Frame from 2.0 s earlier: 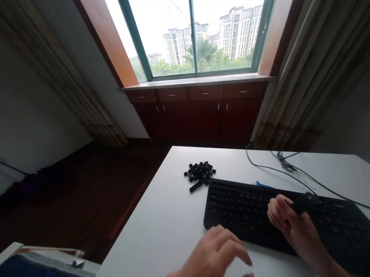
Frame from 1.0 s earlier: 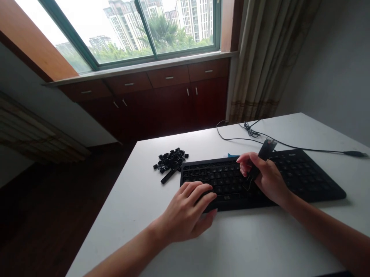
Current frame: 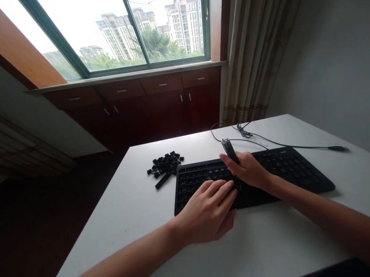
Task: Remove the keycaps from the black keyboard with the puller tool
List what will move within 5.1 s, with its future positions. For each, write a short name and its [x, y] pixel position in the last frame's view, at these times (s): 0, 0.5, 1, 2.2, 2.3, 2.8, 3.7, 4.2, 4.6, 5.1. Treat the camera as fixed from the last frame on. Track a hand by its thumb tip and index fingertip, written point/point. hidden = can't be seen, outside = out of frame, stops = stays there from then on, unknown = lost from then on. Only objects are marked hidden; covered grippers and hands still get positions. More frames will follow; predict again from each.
black keycap puller tool: [232, 156] [246, 158] [249, 160] [247, 164] [245, 171] [250, 158] [253, 159] [256, 157] [257, 160] [247, 161]
left hand: [234, 213]/[240, 193] [234, 212]/[239, 192] [238, 201]/[234, 174] [243, 193]/[248, 168] [245, 195]/[250, 169] [243, 193]/[242, 167] [237, 194]/[242, 184] [237, 189]/[242, 183] [237, 193]/[242, 184] [239, 190]/[243, 176]
right hand: [222, 159]/[233, 170] [231, 160]/[239, 178] [233, 162]/[241, 181] [233, 165]/[238, 182] [233, 167]/[237, 184] [240, 157]/[240, 179] [248, 151]/[252, 173] [246, 150]/[257, 174] [241, 154]/[252, 177] [235, 159]/[240, 175]

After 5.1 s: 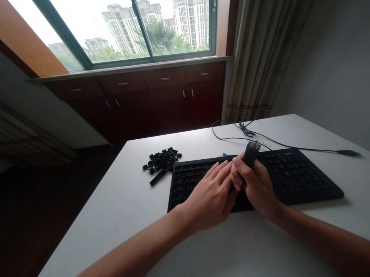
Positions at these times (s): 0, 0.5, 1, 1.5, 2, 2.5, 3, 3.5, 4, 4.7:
black keycap puller tool: [248, 162] [232, 159] [251, 154] [258, 148] [258, 150] [250, 155] [247, 156] [254, 155] [256, 155] [246, 157]
small black keycap: hidden hidden hidden hidden hidden [166, 150] [163, 153] [181, 149] stops
left hand: [237, 193]/[242, 178] [238, 193]/[246, 180] [237, 192]/[246, 177] [240, 193]/[242, 178] [239, 193]/[240, 188] [177, 151]/[179, 149] [173, 152]/[172, 153] [208, 169]/[212, 165] [223, 188]/[227, 179] [223, 188]/[228, 181]
right hand: [235, 159]/[240, 177] [221, 162]/[227, 173] [238, 155]/[237, 175] [253, 141]/[248, 163] [253, 142]/[247, 160] [243, 149]/[240, 165] [241, 149]/[238, 164] [241, 146]/[250, 165] [243, 153]/[248, 161] [231, 153]/[237, 165]

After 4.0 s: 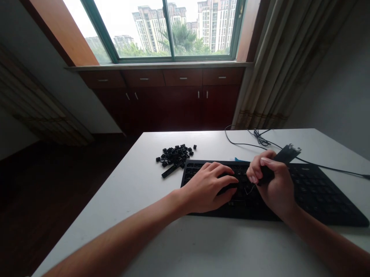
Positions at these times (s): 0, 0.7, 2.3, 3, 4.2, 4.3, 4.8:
black keycap puller tool: [276, 164] [265, 164] [249, 166] [252, 167] [254, 163] stops
left hand: [235, 192]/[239, 183] [235, 192]/[240, 185] [245, 195]/[250, 170] [251, 198]/[249, 174] [248, 199]/[249, 171] stops
right hand: [261, 160]/[266, 169] [249, 158]/[254, 171] [233, 177]/[235, 181] [238, 179]/[254, 202] [242, 168]/[250, 197] stops

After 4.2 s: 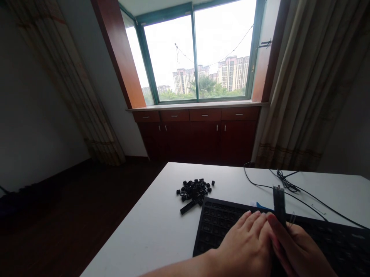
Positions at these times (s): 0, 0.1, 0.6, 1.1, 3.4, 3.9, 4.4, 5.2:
black keycap puller tool: [280, 213] [280, 213] [281, 213] [282, 212] hidden [289, 214] stops
left hand: [278, 264]/[275, 223] [278, 264]/[275, 223] [279, 267]/[277, 225] [283, 270]/[278, 223] [276, 246]/[272, 218] [291, 267]/[275, 222] [327, 268]/[288, 233] outside/[288, 230]

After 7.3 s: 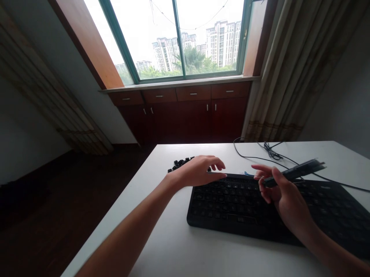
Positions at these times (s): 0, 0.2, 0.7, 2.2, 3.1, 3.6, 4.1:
black keycap puller tool: [292, 174] [290, 173] [298, 174] [286, 170] [274, 170] [267, 175] [268, 171]
small black keycap: hidden hidden [246, 183] [210, 170] stops
left hand: [224, 176]/[225, 170] [242, 191]/[243, 178] [243, 186]/[225, 193] [242, 242]/[248, 178] [244, 249]/[250, 182] [246, 248]/[248, 180] [246, 248]/[250, 183]
right hand: [272, 168]/[252, 168] [273, 169]/[252, 167] [275, 168]/[256, 177] [266, 177]/[270, 190] [260, 174]/[267, 190] [256, 181]/[261, 194] [256, 176]/[263, 188]

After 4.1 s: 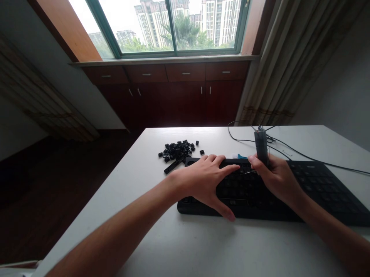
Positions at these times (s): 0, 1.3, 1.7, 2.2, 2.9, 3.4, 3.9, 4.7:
black keycap puller tool: [262, 152] [259, 155] [261, 151] [269, 152] [251, 167] [261, 163] [267, 155] [257, 157]
left hand: [236, 223]/[243, 164] [236, 222]/[241, 164] [236, 222]/[241, 164] [236, 222]/[240, 164] [237, 223]/[239, 168] [237, 222]/[240, 165] [237, 223]/[241, 166] [249, 195]/[243, 169]
right hand: [250, 157]/[255, 168] [244, 160]/[247, 168] [249, 153]/[248, 151] [251, 154]/[249, 153] [255, 168]/[240, 159] [245, 160]/[239, 150] [245, 156]/[241, 155] [243, 161]/[248, 172]

